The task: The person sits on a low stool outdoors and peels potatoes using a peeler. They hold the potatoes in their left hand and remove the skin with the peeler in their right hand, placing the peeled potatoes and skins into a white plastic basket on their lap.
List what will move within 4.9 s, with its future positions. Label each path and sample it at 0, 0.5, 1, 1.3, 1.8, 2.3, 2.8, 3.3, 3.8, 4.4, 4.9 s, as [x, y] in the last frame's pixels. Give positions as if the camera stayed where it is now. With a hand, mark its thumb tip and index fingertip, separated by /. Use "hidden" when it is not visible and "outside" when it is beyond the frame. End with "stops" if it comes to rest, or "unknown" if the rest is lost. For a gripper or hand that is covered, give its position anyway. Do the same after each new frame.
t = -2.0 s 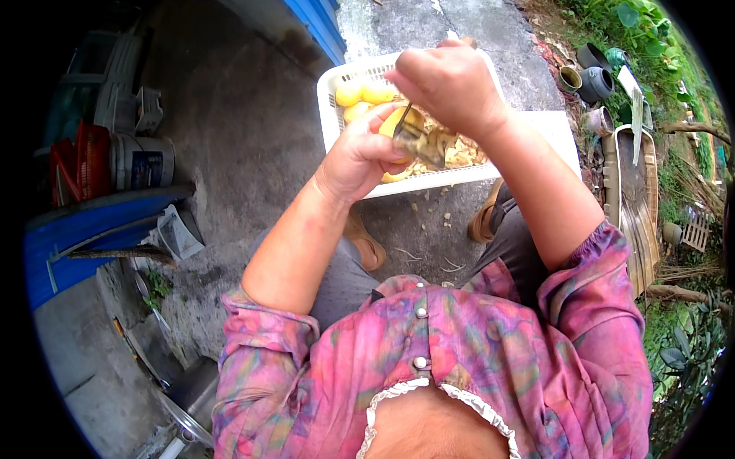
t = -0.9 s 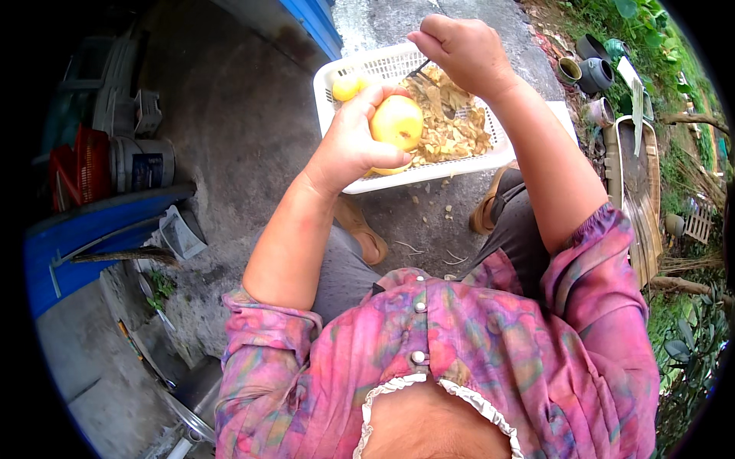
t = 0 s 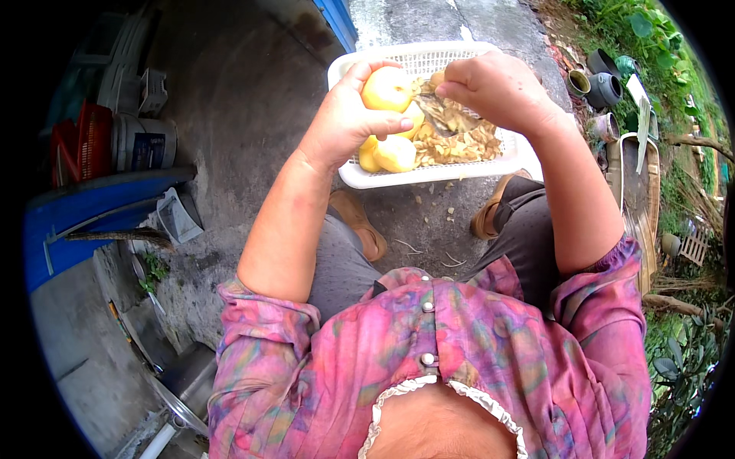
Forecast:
metal peeler with wooden handle: [457, 103] [441, 107] [439, 111] [439, 112] [443, 110] [479, 91] [501, 117] [514, 134] [520, 113] [503, 78] [451, 94]
small peeled yellow potato: [387, 91] [385, 93] [389, 95] [394, 92] [380, 79] [390, 93] [386, 89] [443, 117] stops
large potato: hidden hidden hidden hidden [473, 84] [473, 84] [473, 84] [473, 84] [470, 88] [439, 83] [403, 111]
left hand: [412, 123]/[399, 69] [407, 122]/[382, 70] [398, 112]/[386, 65] [395, 104]/[395, 61] [399, 100]/[374, 52] [400, 117]/[390, 70] [391, 116]/[384, 95] [464, 81]/[470, 66] [468, 90]/[469, 73] [430, 69]/[445, 68] [374, 72]/[415, 80]
right hand: [440, 85]/[457, 86] [436, 91]/[448, 86] [432, 96]/[443, 96] [427, 102]/[434, 114] [413, 100]/[424, 126] [473, 87]/[478, 107] [510, 100]/[517, 101] [541, 125]/[530, 123] [545, 110]/[537, 101] [504, 50]/[511, 83] [443, 59]/[459, 71]

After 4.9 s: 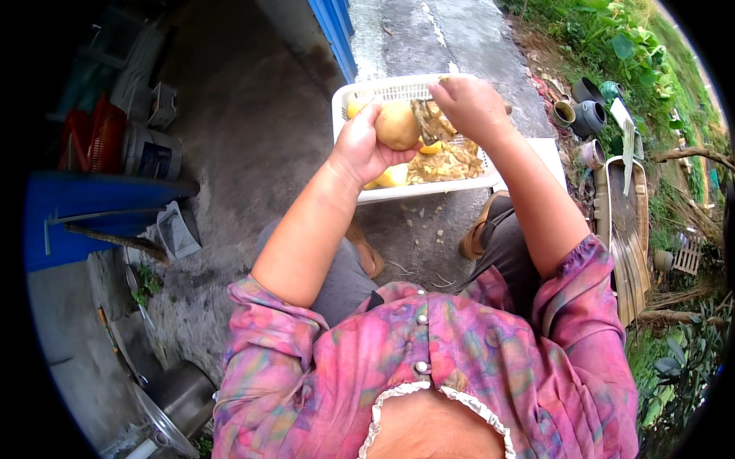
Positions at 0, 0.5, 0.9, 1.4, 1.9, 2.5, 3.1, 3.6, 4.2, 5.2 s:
metal peeler with wooden handle: [436, 115] [462, 103] [441, 108] [453, 103] [443, 104] [436, 109] [419, 127] [418, 126] [418, 136] [440, 113]
large potato: [397, 125] [408, 121] [406, 126] [408, 122] [405, 120] [399, 123] [400, 121] [399, 121] [401, 132] [416, 145]
left hand: [375, 97]/[407, 105] [385, 97]/[410, 100] [386, 102]/[410, 100] [385, 104]/[405, 100] [381, 98]/[410, 102] [383, 100]/[409, 107] [381, 96]/[404, 99] [381, 94]/[405, 99] [386, 99]/[408, 99] [399, 109]/[418, 117]
right hand: [429, 86]/[443, 97] [454, 82]/[465, 95] [437, 84]/[453, 98] [436, 79]/[449, 90] [435, 78]/[449, 91] [429, 78]/[444, 90] [410, 93]/[428, 102] [415, 84]/[429, 91] [406, 100]/[424, 104] [428, 83]/[447, 88]

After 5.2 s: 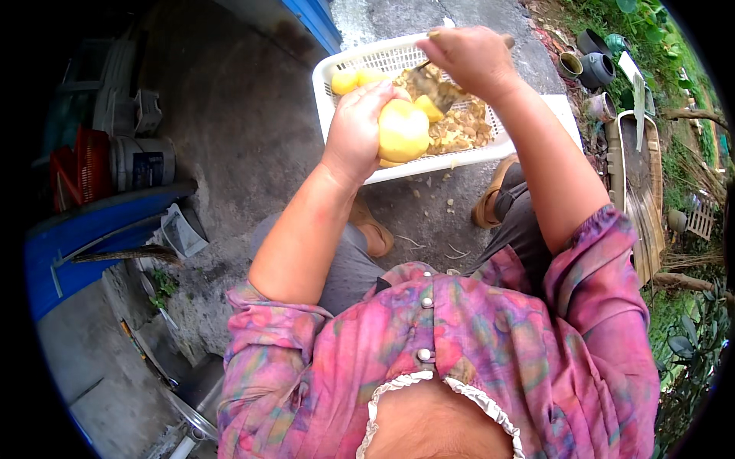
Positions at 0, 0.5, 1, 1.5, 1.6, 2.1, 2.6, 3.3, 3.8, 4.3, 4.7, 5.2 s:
metal peeler with wooden handle: [432, 78] [439, 72] [408, 102] [399, 115] [402, 114] [414, 92] [424, 86] [438, 76] [420, 110] [423, 112] [421, 122] [420, 112]
large potato: [402, 130] [387, 120] [385, 121] [383, 116] [386, 117] [384, 113] [401, 113] [399, 110] [397, 112] [401, 115] stops
left hand: [380, 82]/[404, 88] [360, 75]/[392, 82] [366, 78]/[394, 80] [361, 77]/[390, 76] [363, 78]/[392, 77] [355, 76]/[381, 72] [387, 101]/[417, 82] [413, 137]/[414, 85] [416, 137]/[415, 93] [422, 142]/[415, 95] [419, 144]/[411, 95] [417, 146]/[410, 96]
right hand: [412, 44]/[437, 48] [415, 33]/[429, 40] [390, 56]/[412, 61] [380, 66]/[405, 69] [382, 68]/[405, 69] [397, 57]/[416, 62] [407, 50]/[422, 56] [422, 39]/[438, 43] [399, 58]/[418, 60] [398, 64]/[417, 62] [396, 73]/[414, 69] [395, 66]/[417, 65]

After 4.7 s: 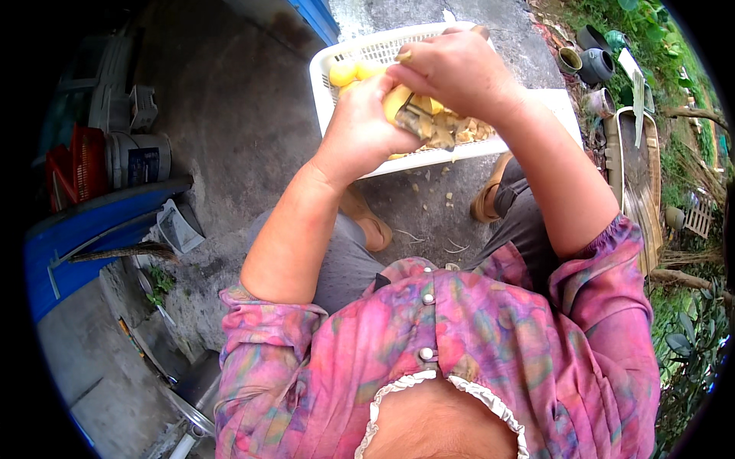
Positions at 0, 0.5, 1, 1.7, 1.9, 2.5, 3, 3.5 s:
metal peeler with wooden handle: [425, 115] [424, 104] [439, 72] [421, 90] [455, 61] [419, 107] [431, 75] [429, 73]
large potato: [405, 108] [409, 110] [406, 109] [399, 105] [408, 101] [403, 110] [405, 120] [393, 91]
left hand: [424, 138]/[416, 87] [422, 140]/[415, 87] [417, 136]/[418, 81] [417, 133]/[412, 71] [417, 131]/[420, 74] [424, 147]/[424, 91] [427, 150]/[418, 91] [410, 116]/[414, 74]
right hand: [400, 63]/[419, 60] [399, 56]/[422, 55] [415, 38]/[438, 42] [404, 34]/[422, 37] [432, 21]/[449, 27] [399, 52]/[423, 53] [411, 39]/[433, 41] [407, 44]/[417, 46]

